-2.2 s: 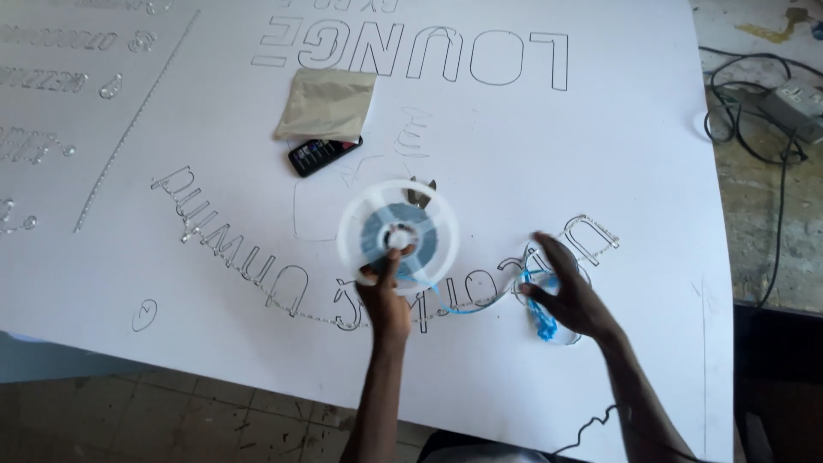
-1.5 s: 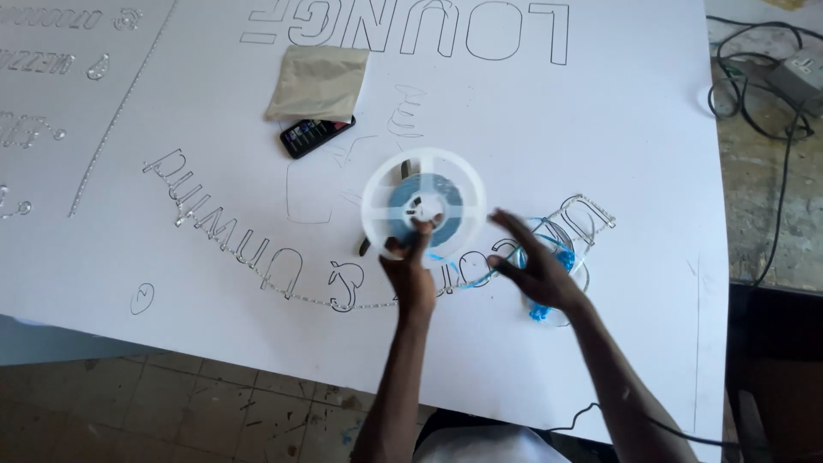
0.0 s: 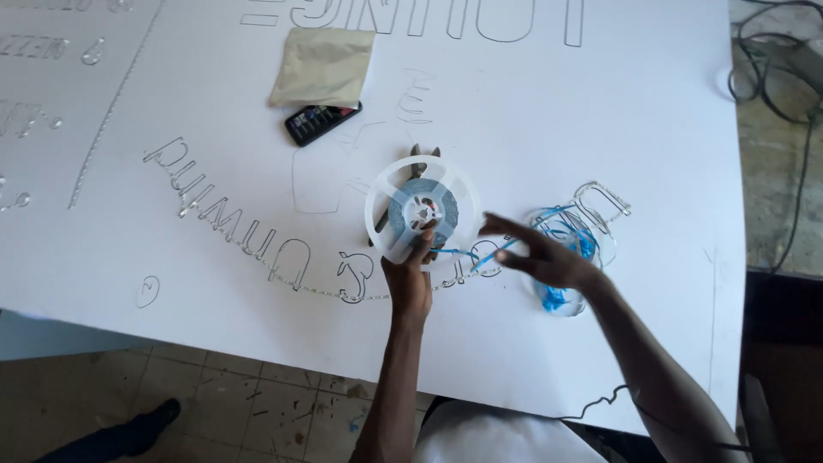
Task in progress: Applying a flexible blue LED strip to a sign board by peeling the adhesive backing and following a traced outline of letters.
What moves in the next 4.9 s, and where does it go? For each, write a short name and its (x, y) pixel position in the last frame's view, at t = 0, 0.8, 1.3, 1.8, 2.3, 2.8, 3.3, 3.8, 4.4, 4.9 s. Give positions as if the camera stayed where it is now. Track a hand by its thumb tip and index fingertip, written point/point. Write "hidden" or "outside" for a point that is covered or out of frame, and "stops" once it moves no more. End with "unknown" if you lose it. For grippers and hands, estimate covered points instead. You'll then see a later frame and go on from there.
white plastic LED strip reel: (423, 211) (444, 133) (500, 49) stops
flexible LED strip: (478, 261) (519, 243) (515, 197) (514, 224) (499, 189) (497, 234) (469, 214) (477, 195) (453, 198) (448, 245)
tangle of blue adhesive backing: (566, 270) (566, 270) (552, 277) (474, 279) (475, 278) (468, 280) (431, 148) (368, 182) stops
black-handled metal snips: (414, 186) (414, 186) (414, 186) (423, 193) (518, 173) (597, 145) stops
left hand: (433, 229)/(420, 218) (451, 131)/(444, 125) (507, 255)/(503, 240) (434, 230)/(400, 191) (510, 230)/(492, 173) (463, 283)/(449, 257) (436, 153)/(431, 138) (489, 219)/(517, 207) (255, 203)/(245, 184) (502, 251)/(496, 250)
right hand: (494, 258)/(484, 218) (545, 216)/(534, 226) (549, 296)/(555, 254) (494, 275)/(485, 260) (556, 217)/(539, 208) (567, 160)/(553, 154) (426, 281)/(419, 221) (502, 265)/(486, 260) (568, 219)/(559, 205) (562, 233)/(553, 219)

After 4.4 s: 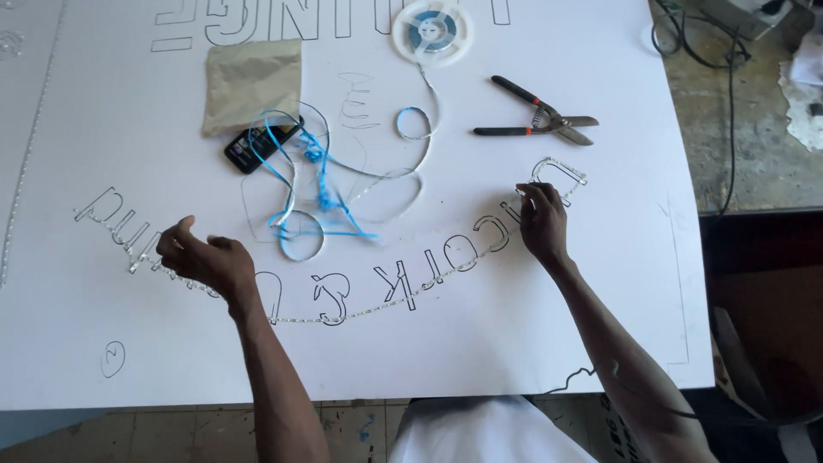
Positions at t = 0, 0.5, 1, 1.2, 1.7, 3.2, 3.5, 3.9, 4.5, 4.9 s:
flexible LED strip: (414, 195) (418, 243) (474, 227) (476, 222) (462, 244) (429, 251) (428, 252) (421, 256) (391, 266) (406, 263)
left hand: (209, 240)/(193, 224) (472, 239)/(466, 239) (463, 232)/(465, 235) (474, 221)/(477, 228) (459, 248)/(457, 259) (414, 267)/(418, 267) (409, 265)/(417, 255) (412, 268)/(416, 258) (380, 248)/(376, 234) (400, 274)/(397, 271)
right hand: (528, 196)/(517, 184) (525, 210)/(514, 199) (524, 207)/(522, 187) (525, 206)/(518, 189) (522, 214)/(513, 194) (471, 242)/(478, 218) (470, 243)/(476, 219) (462, 250)/(468, 227) (442, 266)/(443, 241) (441, 265)/(443, 240)

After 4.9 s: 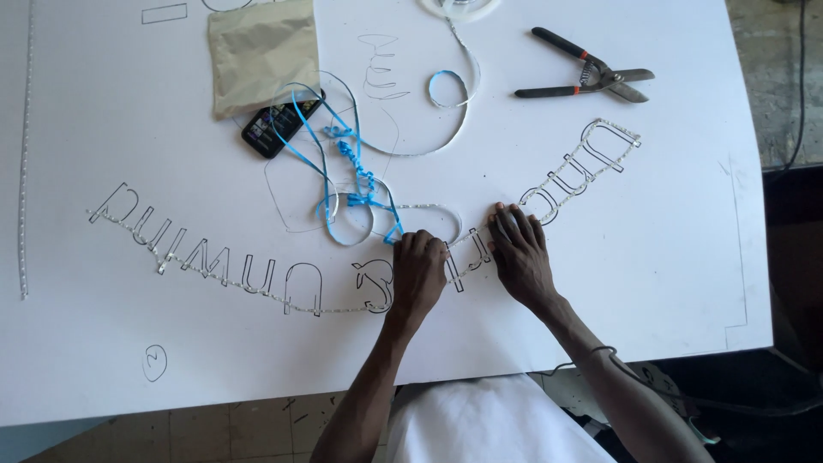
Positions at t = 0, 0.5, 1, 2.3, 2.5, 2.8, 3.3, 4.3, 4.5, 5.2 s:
flexible LED strip: (450, 244) (420, 249) (347, 237) (375, 265) (358, 274) (341, 269) (298, 264) (226, 244) (204, 223) (250, 250)
tangle of blue adhesive backing: (360, 174) (360, 174) (242, 228) (277, 238) (277, 238) (277, 238) (277, 238) (186, 215) (119, 195) (72, 189)
left hand: (444, 256)/(440, 253) (415, 257)/(408, 263) (202, 251)/(169, 225) (370, 270)/(366, 280) (350, 275)/(347, 283) (334, 272)/(330, 276) (291, 264)/(290, 270) (112, 209)/(118, 217) (24, 168)/(29, 184) (249, 251)/(252, 242)
right hand: (488, 244)/(487, 217) (471, 255)/(468, 229) (468, 255)/(467, 229) (428, 276)/(425, 244) (417, 278)/(414, 248) (392, 285)/(395, 253) (348, 295)/(355, 263) (294, 297)/(302, 264) (283, 295)/(295, 267) (277, 287)/(292, 260)

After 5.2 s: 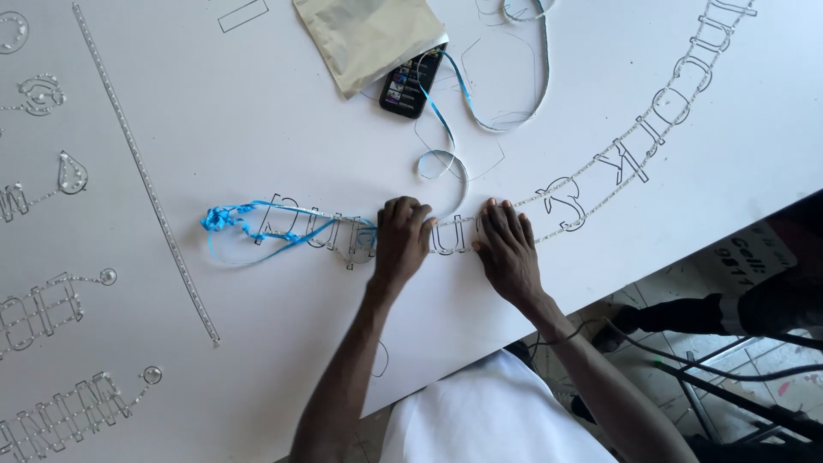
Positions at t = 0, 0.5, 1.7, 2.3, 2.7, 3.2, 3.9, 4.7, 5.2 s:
flexible LED strip: (432, 219) (441, 216) (411, 222) (383, 226) (345, 220) (301, 214) (301, 203) (270, 198) (283, 194)
left hand: (433, 219)/(430, 211) (435, 214)/(423, 203) (402, 222)/(400, 228) (375, 226)/(368, 231) (335, 222)/(334, 224) (295, 213)/(291, 215) (295, 197)/(289, 200) (265, 207)/(269, 191) (275, 192)/(271, 179)
right hand: (471, 245)/(482, 211) (470, 245)/(479, 209) (470, 246)/(477, 211) (441, 250)/(443, 215) (418, 255)/(413, 219) (393, 256)/(384, 219) (345, 251)/(335, 216) (323, 246)/(311, 210) (325, 245)/(303, 212)

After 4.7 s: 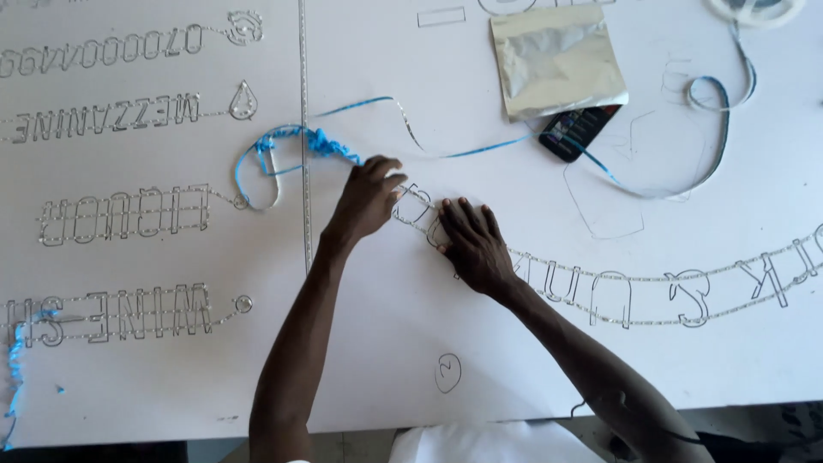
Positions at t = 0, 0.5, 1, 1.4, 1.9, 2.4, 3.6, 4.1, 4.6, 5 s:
flexible LED strip: (404, 188) (413, 188) (411, 184) (406, 177) (404, 176) (405, 190) (398, 199) (387, 215) (402, 204) (409, 206)
left hand: (396, 194)/(404, 181) (406, 183)/(408, 171) (404, 184)/(405, 182) (407, 177)/(408, 168) (402, 182)/(410, 170) (396, 188)/(400, 186) (392, 215)/(390, 217) (368, 231)/(377, 225) (395, 199)/(402, 202) (402, 203)/(406, 193)
right hand: (436, 248)/(439, 212) (438, 248)/(432, 211) (430, 241)/(425, 203) (419, 234)/(419, 198) (416, 219)/(415, 194) (416, 184)/(415, 183) (416, 204)/(403, 191) (401, 229)/(402, 213) (416, 225)/(405, 213) (425, 218)/(416, 210)

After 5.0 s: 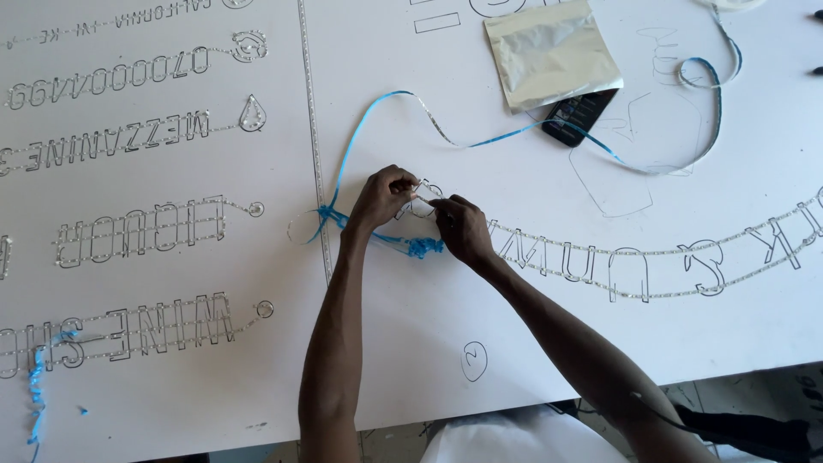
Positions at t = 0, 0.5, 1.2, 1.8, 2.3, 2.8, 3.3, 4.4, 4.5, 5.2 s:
flexible LED strip: (422, 198) (436, 202) (488, 199) (566, 242) (480, 218) (478, 229) (512, 247) (584, 269) (597, 268) (647, 258)
tangle of blue adhesive backing: (420, 246) (420, 246) (635, 266) (632, 291) (627, 295) stops
left hand: (415, 195)/(418, 185) (412, 194)/(417, 185) (473, 222)/(469, 215) (437, 226)/(423, 199) (440, 221)/(424, 196) (431, 218)/(426, 194) (444, 226)/(441, 203) (546, 268)/(519, 248) (552, 271)/(527, 250) (563, 275)/(532, 251)
right hand: (439, 209)/(429, 202) (461, 224)/(455, 217) (521, 259)/(524, 221) (700, 305)/(677, 301) (455, 224)/(452, 210) (481, 230)/(473, 219) (524, 251)/(520, 248) (595, 271)/(600, 274) (606, 272)/(613, 273) (592, 265)/(581, 249)

